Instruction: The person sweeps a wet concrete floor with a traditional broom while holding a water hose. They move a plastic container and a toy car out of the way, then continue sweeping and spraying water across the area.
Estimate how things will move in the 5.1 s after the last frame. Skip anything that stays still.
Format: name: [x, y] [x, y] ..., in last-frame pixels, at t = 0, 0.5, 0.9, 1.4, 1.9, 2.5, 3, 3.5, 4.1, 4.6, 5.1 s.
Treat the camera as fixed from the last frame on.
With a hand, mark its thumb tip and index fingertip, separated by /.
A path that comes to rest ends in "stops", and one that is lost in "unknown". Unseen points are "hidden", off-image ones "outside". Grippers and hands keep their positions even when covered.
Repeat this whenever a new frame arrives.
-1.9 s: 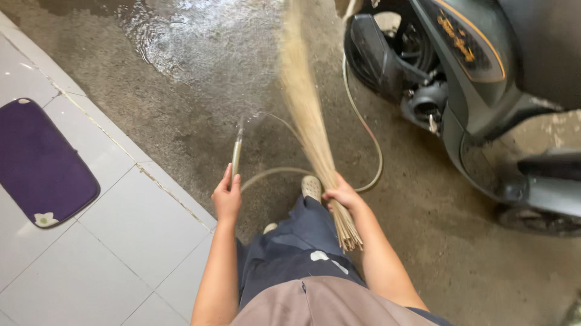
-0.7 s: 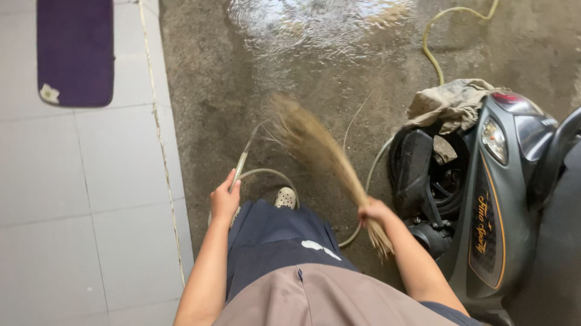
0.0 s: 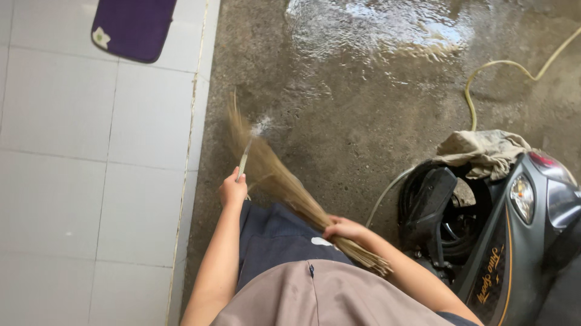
straw stick broom: [289, 192] [349, 122] [357, 119] [320, 99] [330, 48] [358, 8] [321, 87] [349, 17] outside outside outside
pale yellow water hose: [242, 165] [229, 158] [220, 118] [214, 63] [230, 70] [255, 95] [243, 107] [270, 55] outside outside outside
left hand: [243, 176]/[236, 167] [235, 166]/[228, 159] [223, 127]/[215, 120] [215, 71]/[209, 66] [232, 75]/[225, 72] [263, 99]/[257, 102] [252, 111]/[244, 114] [276, 62]/[266, 61] outside outside outside
right hand: [328, 235]/[322, 218] [356, 156]/[355, 152] [366, 162]/[366, 149] [331, 163]/[335, 151] [351, 100]/[352, 92] [405, 31]/[392, 29] [375, 77]/[368, 82] [381, 36]/[379, 44] [395, 26]/[391, 30] [326, 23]/[324, 29] outside

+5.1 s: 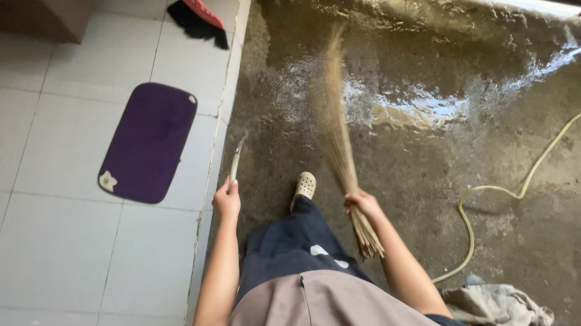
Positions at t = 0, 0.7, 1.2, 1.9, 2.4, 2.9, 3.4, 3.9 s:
straw stick broom: [341, 154] [366, 83] [316, 72] outside outside outside outside outside
pale yellow water hose: [233, 170] [264, 86] [270, 42] outside outside outside outside outside
left hand: [235, 182]/[229, 176] [266, 95]/[258, 92] [271, 51]/[264, 47] outside outside outside outside outside
right hand: [350, 196]/[347, 195] [373, 110]/[370, 115] [334, 106]/[332, 111] [348, 38]/[346, 44] [322, 26]/[322, 32] outside/[374, 9] [318, 0]/[317, 5] [365, 5]/[362, 11]

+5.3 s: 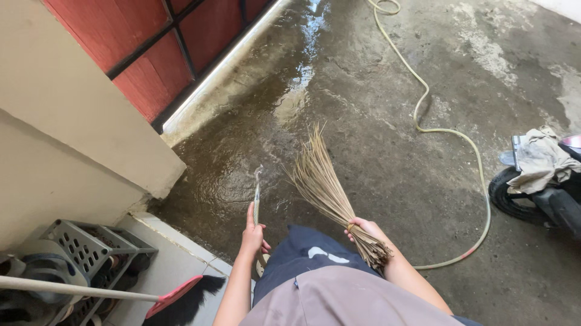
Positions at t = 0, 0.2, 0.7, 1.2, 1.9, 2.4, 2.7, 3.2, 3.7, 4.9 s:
straw stick broom: [329, 195] [342, 202] [474, 258] [495, 283] [486, 286] outside stops
pale yellow water hose: [256, 210] [271, 215] [376, 229] [403, 227] [400, 223] [424, 231] [441, 221] [458, 217] [450, 223] [465, 224]
left hand: [257, 230]/[250, 203] [272, 232]/[267, 205] [379, 240]/[365, 216] [409, 241]/[398, 216] [406, 232]/[395, 212] [431, 241]/[417, 223] [434, 223]/[426, 221] [424, 221]/[414, 222] [417, 231]/[402, 230] [407, 238]/[389, 236]
right hand: [351, 221]/[347, 226] [354, 224]/[349, 229] [461, 283]/[448, 287] [455, 293]/[439, 293] [454, 288]/[446, 291] [452, 242]/[445, 228] [445, 223]/[441, 208] [460, 215]/[458, 207] [451, 221]/[446, 217] [466, 222]/[463, 219]

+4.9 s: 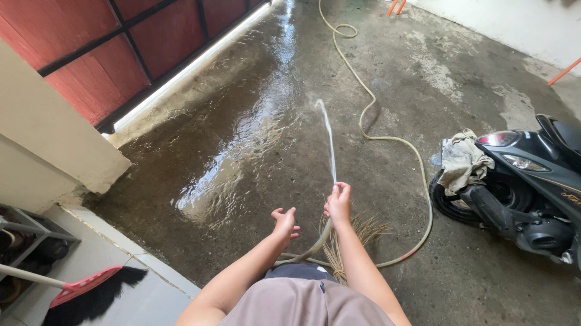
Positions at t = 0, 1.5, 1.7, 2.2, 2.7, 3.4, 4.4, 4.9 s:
pale yellow water hose: [335, 190] [340, 172] [344, 158] [344, 151] [343, 166] [344, 161] [342, 164] [338, 186]
right hand: [335, 187]/[334, 185] [337, 171]/[338, 168] [341, 157]/[342, 154] [340, 151]/[342, 148] [340, 162]/[342, 161] [340, 159]/[342, 157] [337, 162]/[341, 161] [337, 182]/[337, 180]

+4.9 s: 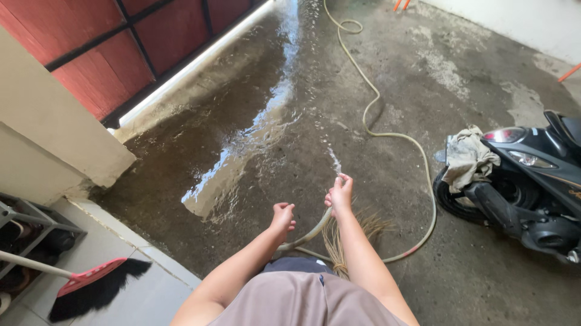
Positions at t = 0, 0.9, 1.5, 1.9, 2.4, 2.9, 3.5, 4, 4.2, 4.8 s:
pale yellow water hose: [339, 181] [336, 178] [325, 181] [326, 196] [326, 201] [331, 204] [334, 205] [334, 211] [331, 211] [328, 209]
left hand: [293, 204]/[288, 203] [331, 207]/[328, 204] [334, 210]/[326, 208] [328, 235]/[326, 239] [328, 240]/[326, 244] [326, 243]/[326, 246] [327, 241]/[328, 245] [329, 248]/[328, 254] stops
right hand: [338, 178]/[338, 176] [345, 132]/[336, 144] [323, 171]/[326, 165] [322, 193]/[326, 189] [323, 197]/[327, 193] [329, 203]/[332, 199] [331, 200]/[336, 194] [332, 208]/[335, 206] [328, 207]/[332, 205] [324, 204]/[330, 199]

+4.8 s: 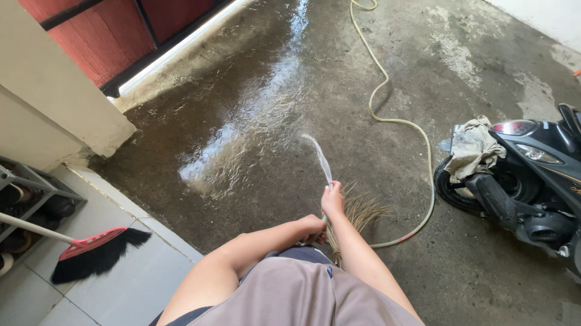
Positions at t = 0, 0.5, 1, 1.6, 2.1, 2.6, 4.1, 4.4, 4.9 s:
pale yellow water hose: [330, 188] [320, 185] [312, 186] [305, 179] [296, 176] [290, 183] [262, 171] [255, 166] [251, 167]
left hand: [326, 228]/[327, 233] [326, 227]/[326, 232] [326, 229]/[327, 234] [322, 223]/[321, 228] [318, 219]/[317, 222] [306, 225]/[312, 228] [252, 201]/[255, 196] [249, 189]/[252, 185] [245, 186]/[249, 182]
right hand: [327, 183]/[333, 178] [316, 183]/[319, 178] [310, 186]/[312, 179] [303, 181]/[305, 174] [294, 179]/[296, 170] [287, 185]/[289, 176] [261, 174]/[261, 164] [255, 170]/[255, 160] [251, 171]/[250, 161]

